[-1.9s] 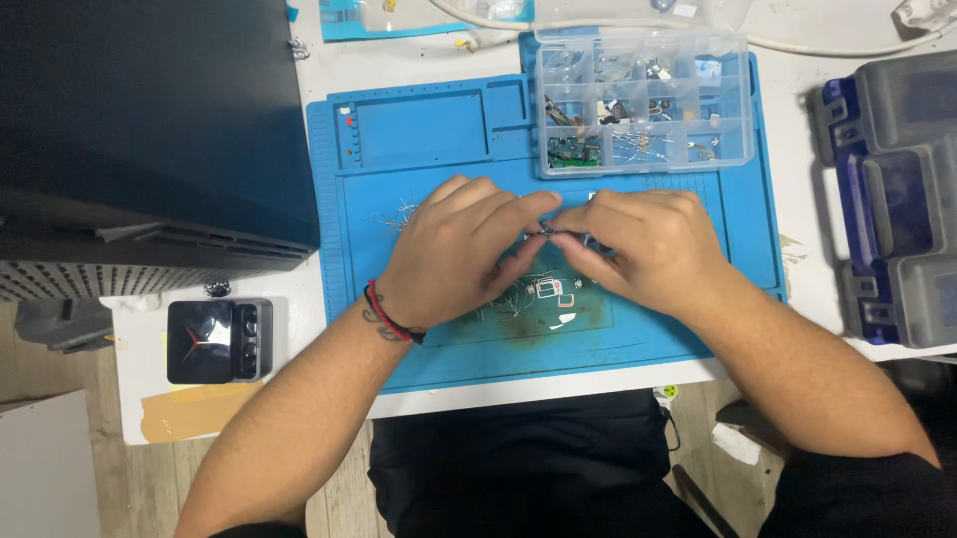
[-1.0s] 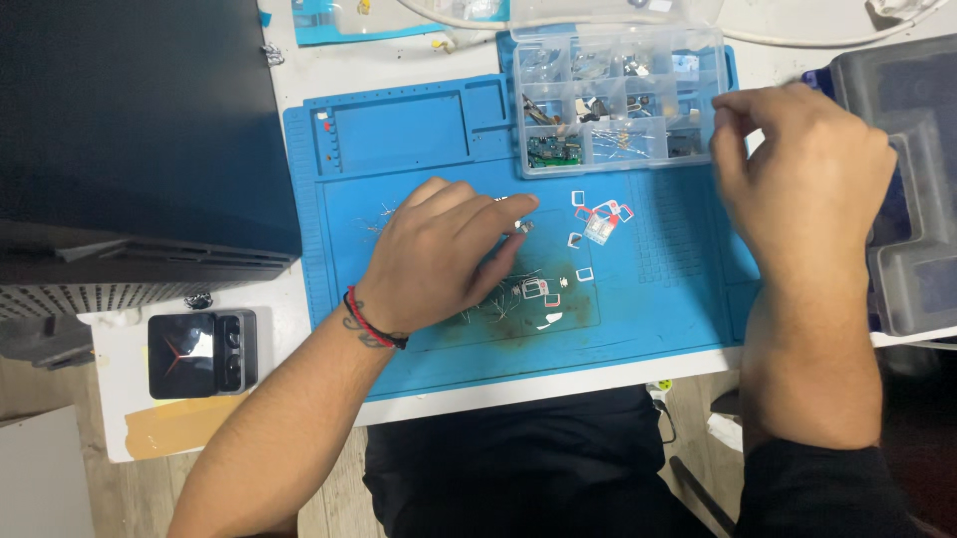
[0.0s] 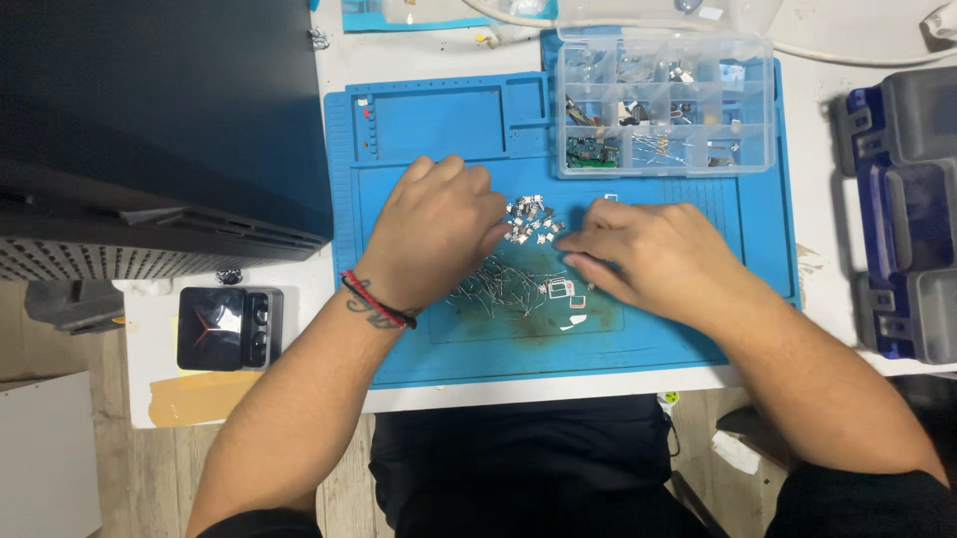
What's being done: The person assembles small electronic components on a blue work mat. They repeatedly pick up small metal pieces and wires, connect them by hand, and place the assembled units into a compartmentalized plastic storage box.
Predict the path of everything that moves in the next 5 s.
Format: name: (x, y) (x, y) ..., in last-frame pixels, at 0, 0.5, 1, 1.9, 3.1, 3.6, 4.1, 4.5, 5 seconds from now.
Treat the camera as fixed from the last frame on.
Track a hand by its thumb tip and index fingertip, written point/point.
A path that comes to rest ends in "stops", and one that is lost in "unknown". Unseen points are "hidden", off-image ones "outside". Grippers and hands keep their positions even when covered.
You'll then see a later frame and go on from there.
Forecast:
left hand: (495, 227)/(491, 217) (506, 240)/(504, 223) (516, 241)/(509, 209) (504, 209)/(503, 204) (531, 214)/(509, 212) (483, 400)/(425, 375) outside/(307, 517) (374, 466)/(350, 454) (412, 375)/(401, 379)
right hand: (573, 256)/(569, 253) (570, 256)/(562, 246) (565, 255)/(552, 220) (560, 266)/(533, 219) (608, 190)/(597, 188) (736, 243)/(701, 249) (866, 403)/(818, 402) (772, 375)/(763, 364) (735, 357)/(734, 344)

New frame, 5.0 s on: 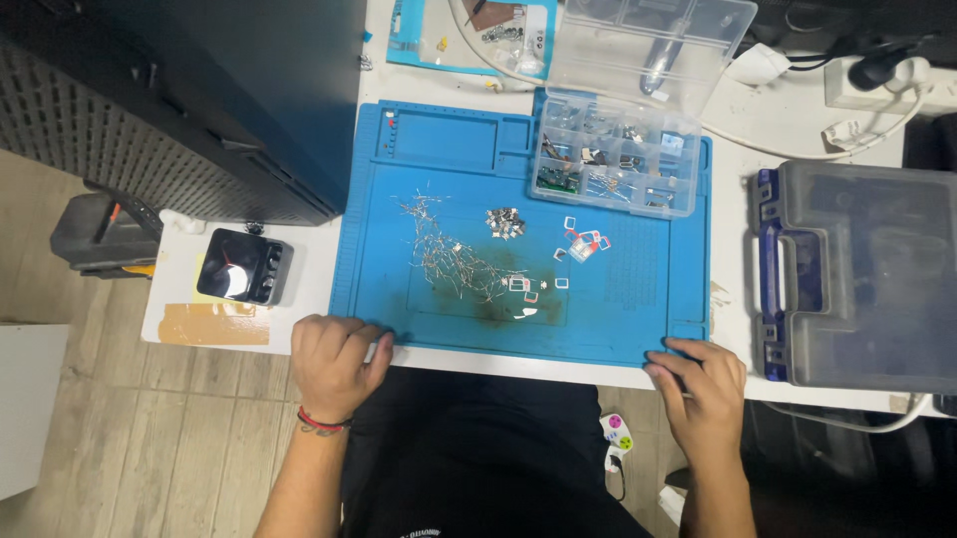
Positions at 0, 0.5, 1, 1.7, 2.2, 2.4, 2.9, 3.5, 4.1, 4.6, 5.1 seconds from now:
left hand: (387, 331)/(378, 333) (380, 339)/(375, 341) (378, 337)/(372, 334) (375, 323)/(376, 323) (400, 302)/(370, 324) (442, 294)/(416, 288) (493, 259)/(465, 230) (501, 236)/(496, 206) (490, 226)/(492, 219) (488, 237)/(493, 219) (497, 233)/(503, 221)
right hand: (651, 367)/(652, 356) (636, 374)/(653, 365) (631, 383)/(649, 371) (667, 352)/(669, 377) (667, 352)/(674, 383) (681, 357)/(669, 368) (663, 329)/(656, 326) (520, 205)/(523, 206) (520, 226)/(518, 216) (523, 233)/(521, 222) (518, 237)/(519, 227)

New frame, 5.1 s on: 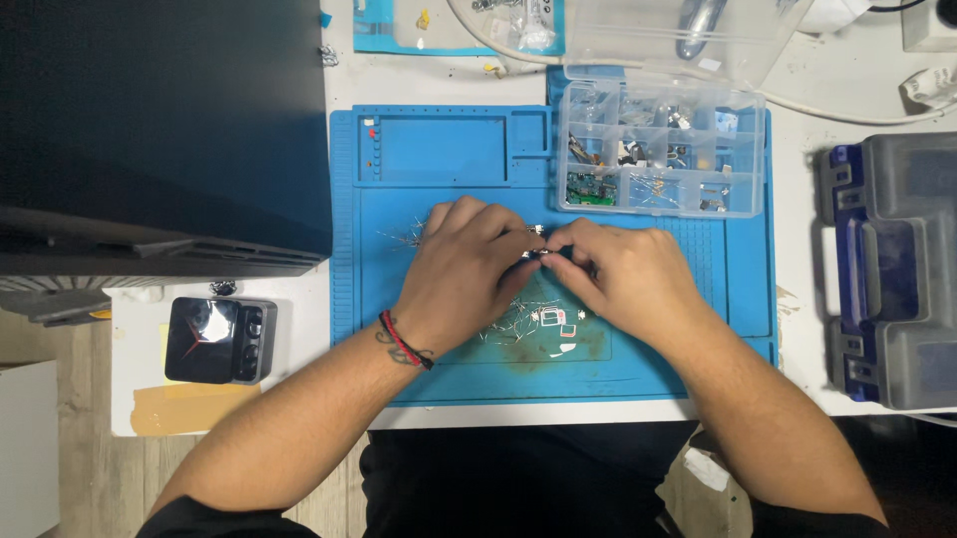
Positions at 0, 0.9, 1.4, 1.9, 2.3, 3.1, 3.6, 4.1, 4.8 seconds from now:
small metal connector: (540, 254) (545, 248) (548, 246) (551, 248) (552, 244) (552, 247) (552, 239) (723, 183) hidden
left hand: (531, 265)/(536, 249) (528, 254)/(542, 246) (536, 251)/(550, 240) (515, 286)/(520, 280) (507, 293)/(508, 293) (525, 276)/(521, 271) (527, 266)/(521, 265) (531, 250)/(530, 259) (533, 256)/(545, 226)
right hand: (555, 263)/(553, 248) (557, 253)/(556, 250) (556, 249)/(558, 246) (556, 243)/(555, 245) (558, 238)/(556, 240) (554, 244)/(553, 245) (571, 238)/(558, 239) (730, 198)/(734, 170) (634, 216)/(632, 211)

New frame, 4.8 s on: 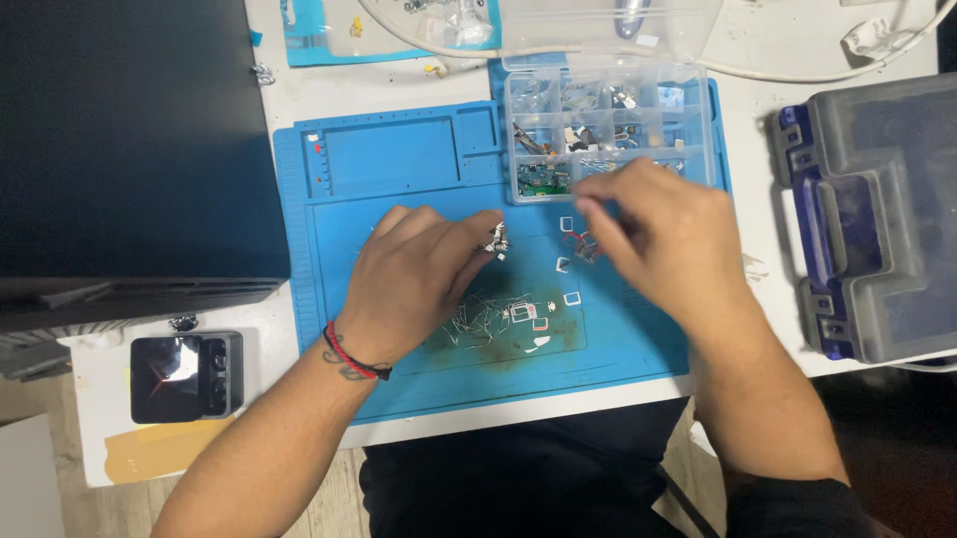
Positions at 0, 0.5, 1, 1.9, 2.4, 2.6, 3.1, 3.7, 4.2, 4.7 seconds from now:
small metal connector: (487, 248) (499, 249) (501, 253) (503, 256) (509, 251) (529, 235) (671, 166) hidden hidden hidden
left hand: (488, 253)/(495, 222) (491, 259)/(499, 208) (494, 255)/(498, 226) (495, 257)/(505, 253) (497, 257)/(507, 251) stops
right hand: (582, 201)/(579, 196) (514, 251)/(506, 245) (508, 254)/(507, 254) (510, 252)/(507, 252) (516, 245)/(513, 251) (529, 238)/(535, 237) (688, 165)/(688, 164) (691, 157)/(684, 156) (575, 267)/(573, 263) (580, 274)/(576, 272)

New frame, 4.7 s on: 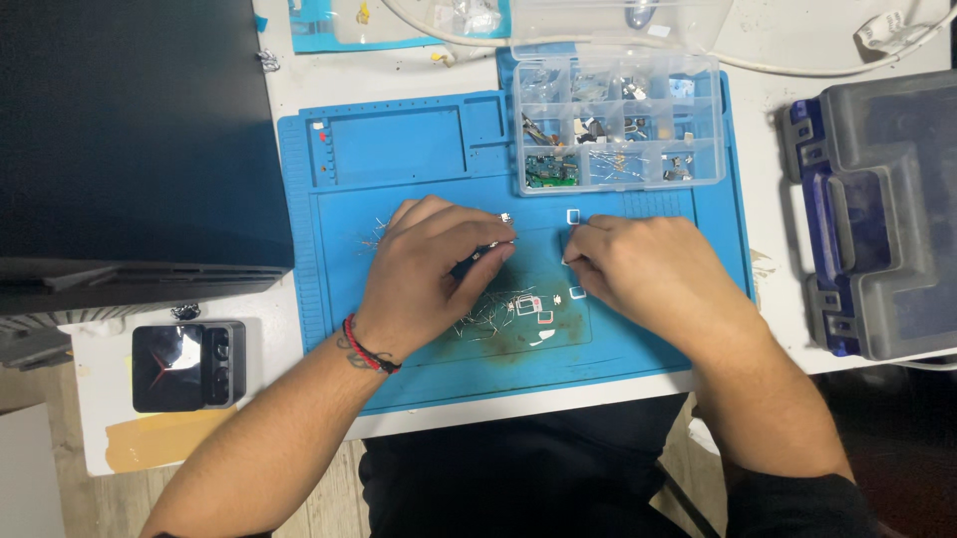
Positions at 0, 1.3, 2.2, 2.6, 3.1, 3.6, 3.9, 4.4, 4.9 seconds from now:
small dark square metal piece: (568, 262) (585, 183) hidden hidden hidden hidden hidden hidden hidden
left hand: (503, 250)/(513, 237) (505, 254)/(517, 238) (472, 234)/(505, 227) (442, 258)/(472, 197) (476, 250)/(468, 201) (483, 262)/(476, 227) (482, 247)/(476, 236) (487, 261)/(480, 230) (481, 246)/(480, 235)
right hand: (588, 268)/(583, 266) (592, 181)/(576, 171) (698, 108)/(697, 72) (636, 152)/(627, 142) (589, 188)/(579, 185) (590, 190)/(580, 189) (588, 194)/(577, 190) (583, 187)/(570, 191) (581, 190)/(568, 194)

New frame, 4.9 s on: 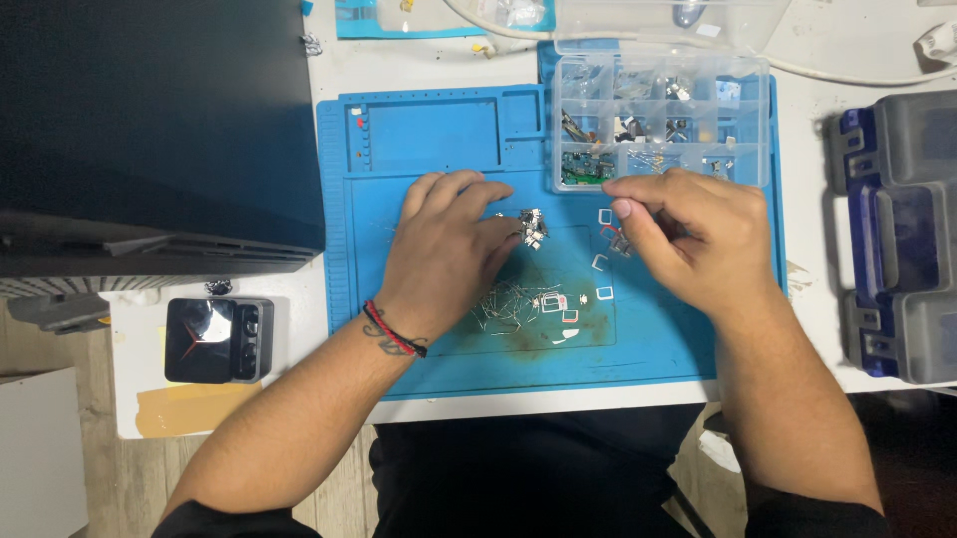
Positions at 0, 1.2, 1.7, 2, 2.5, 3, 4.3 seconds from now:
small metal connector: (522, 230) (542, 239) (546, 238) (545, 240) (548, 247) (546, 246) (553, 256)
left hand: (511, 241)/(510, 230) (533, 246)/(541, 239) (531, 246)/(541, 236) (534, 246)/(544, 236) (539, 257)/(549, 241) (539, 252)/(543, 244) (547, 255)/(548, 249)
right hand: (620, 189)/(606, 193) (552, 241)/(546, 237) (554, 247)/(556, 246) (561, 242)/(553, 237) (558, 240)/(562, 224) (551, 244)/(550, 243) (557, 247)/(559, 255)

